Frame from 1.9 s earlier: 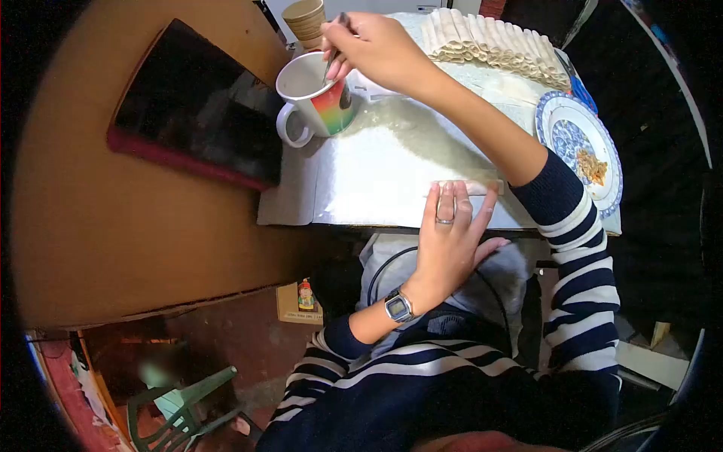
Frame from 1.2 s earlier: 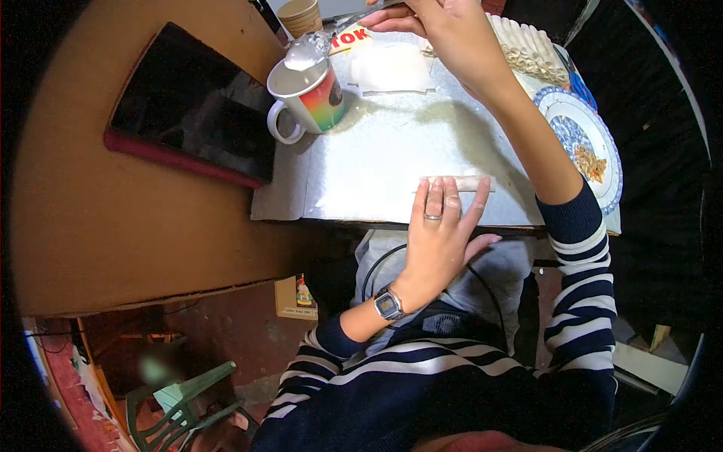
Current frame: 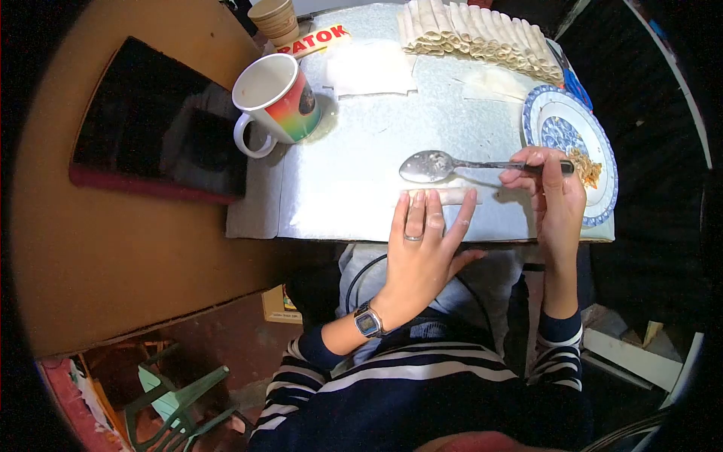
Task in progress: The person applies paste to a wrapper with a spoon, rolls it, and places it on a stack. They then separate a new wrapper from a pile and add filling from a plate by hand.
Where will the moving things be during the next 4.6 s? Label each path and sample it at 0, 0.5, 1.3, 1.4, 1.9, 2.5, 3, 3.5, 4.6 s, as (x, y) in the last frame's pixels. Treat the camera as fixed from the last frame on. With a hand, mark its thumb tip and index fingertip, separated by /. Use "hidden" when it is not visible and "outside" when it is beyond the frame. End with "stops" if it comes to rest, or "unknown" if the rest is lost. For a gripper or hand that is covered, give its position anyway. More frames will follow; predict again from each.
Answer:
metal spoon: (480, 165) (464, 171) (466, 180) (476, 182) (492, 189) (504, 167) (514, 172) (458, 163) (515, 165)
right hand: (554, 158)/(526, 158) (531, 170)/(504, 169) (528, 188)/(505, 187) (535, 196)/(515, 191) (559, 213)/(537, 203) (575, 174)/(551, 168) (573, 166)/(551, 164) (515, 145)/(494, 146) (569, 151)/(550, 151)

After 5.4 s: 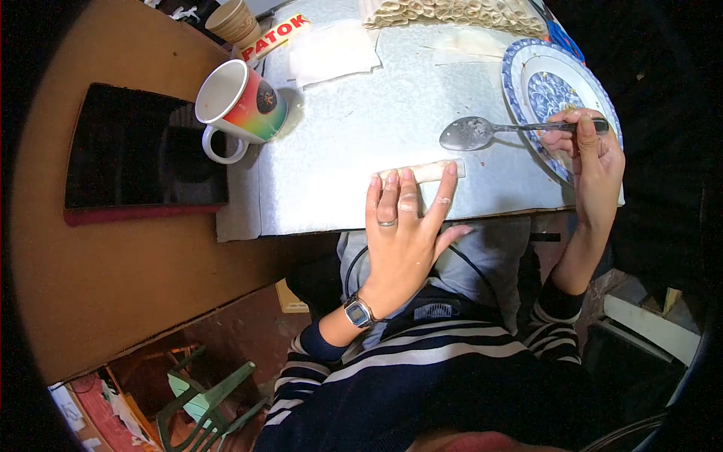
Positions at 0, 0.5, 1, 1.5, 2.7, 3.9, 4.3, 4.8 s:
metal spoon: (520, 128) (523, 123) (522, 128) (524, 152) (523, 157) (446, 128) (455, 130) (521, 119)
right hand: (583, 116)/(563, 113) (585, 113)/(565, 110) (586, 116)/(565, 114) (587, 170)/(566, 161) (556, 181)/(560, 167) (501, 92)/(480, 85) (512, 98)/(493, 89) (589, 107)/(571, 92)

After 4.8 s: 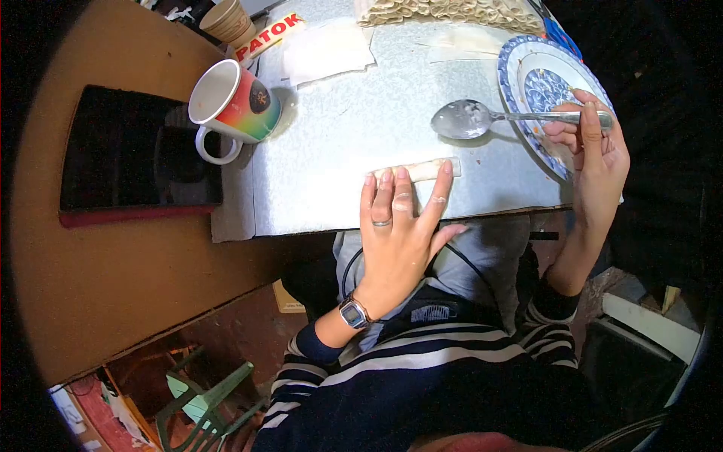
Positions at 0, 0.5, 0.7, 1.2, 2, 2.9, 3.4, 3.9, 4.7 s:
metal spoon: (517, 116) (516, 123) (497, 124) (420, 126) (421, 116) (444, 120) (477, 119) (506, 122) (518, 129)
right hand: (587, 103)/(569, 89) (577, 104)/(560, 92) (557, 97)/(540, 87) (472, 87)/(455, 83) (474, 88)/(452, 73) (506, 86)/(488, 79) (542, 95)/(523, 84) (570, 107)/(554, 94) (585, 117)/(569, 100)

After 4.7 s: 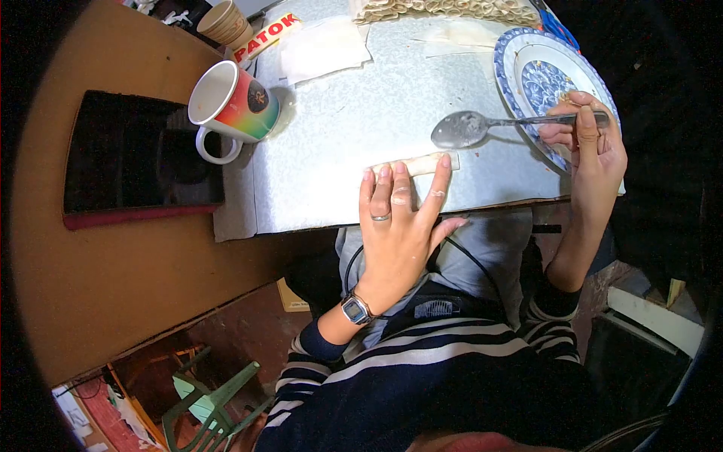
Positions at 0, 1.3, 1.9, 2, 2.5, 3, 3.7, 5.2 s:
metal spoon: (515, 121) (519, 136) (521, 138) (521, 137) (517, 132) (523, 119) hidden (166, 52)
right hand: (582, 107)/(565, 91) (593, 145)/(581, 128) (593, 151)/(583, 133) (594, 151)/(584, 133) (589, 140)/(577, 120) (589, 116)/(573, 99) unknown

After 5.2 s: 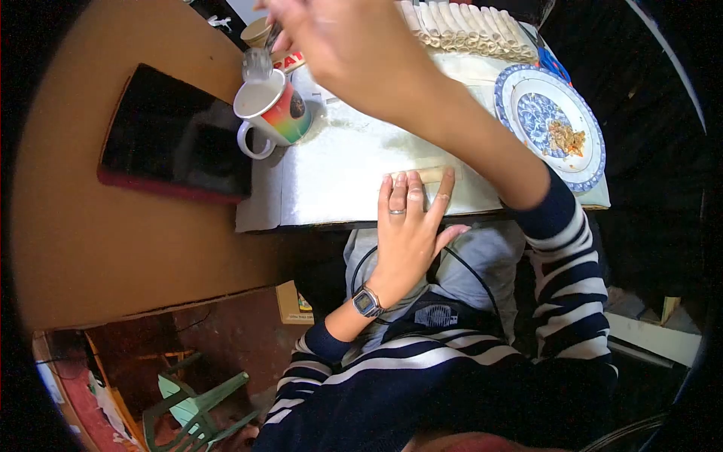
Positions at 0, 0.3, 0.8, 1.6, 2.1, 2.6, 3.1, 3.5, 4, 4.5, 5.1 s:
metal spoon: (269, 43) (283, 72) stops
left hand: (462, 227)/(451, 174) (467, 230)/(439, 165) (627, 378)/(625, 370) (554, 449)/(576, 422) (474, 263)/(481, 231) (397, 192)/(405, 173) (396, 181)/(404, 169) (388, 169)/(391, 162) (404, 182)/(409, 150) (416, 196)/(410, 159) (416, 197)/(409, 158)
right hand: (267, 22)/(273, 5) (286, 74)/(310, 15) (486, 114)/(493, 87) (511, 126)/(519, 93) (473, 167)/(463, 149) (434, 191)/(425, 173) (436, 180)/(433, 174) (433, 164)/(428, 158) (426, 157)/(422, 149) (433, 190)/(422, 154) (428, 199)/(422, 155)

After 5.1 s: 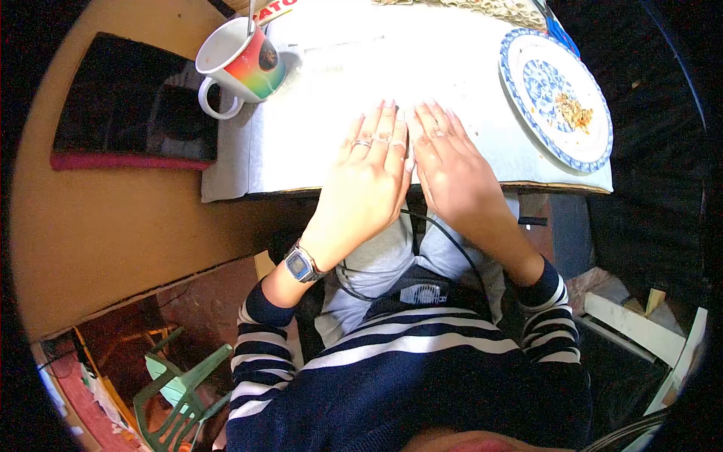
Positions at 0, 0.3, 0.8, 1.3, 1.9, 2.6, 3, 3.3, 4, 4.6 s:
left hand: (405, 161)/(399, 115) (403, 161)/(399, 115) (404, 157)/(401, 115) (395, 152)/(401, 114) (382, 143)/(396, 120) (375, 142)/(403, 117) (373, 141)/(402, 118) (377, 142)/(402, 115) stops
right hand: (419, 163)/(414, 113) (418, 162)/(414, 113) (416, 160)/(414, 112) (429, 151)/(424, 111) (435, 141)/(420, 121) (436, 136)/(418, 117) (439, 141)/(416, 115) (435, 138)/(417, 116) (432, 134)/(421, 121) (425, 133)/(421, 123)

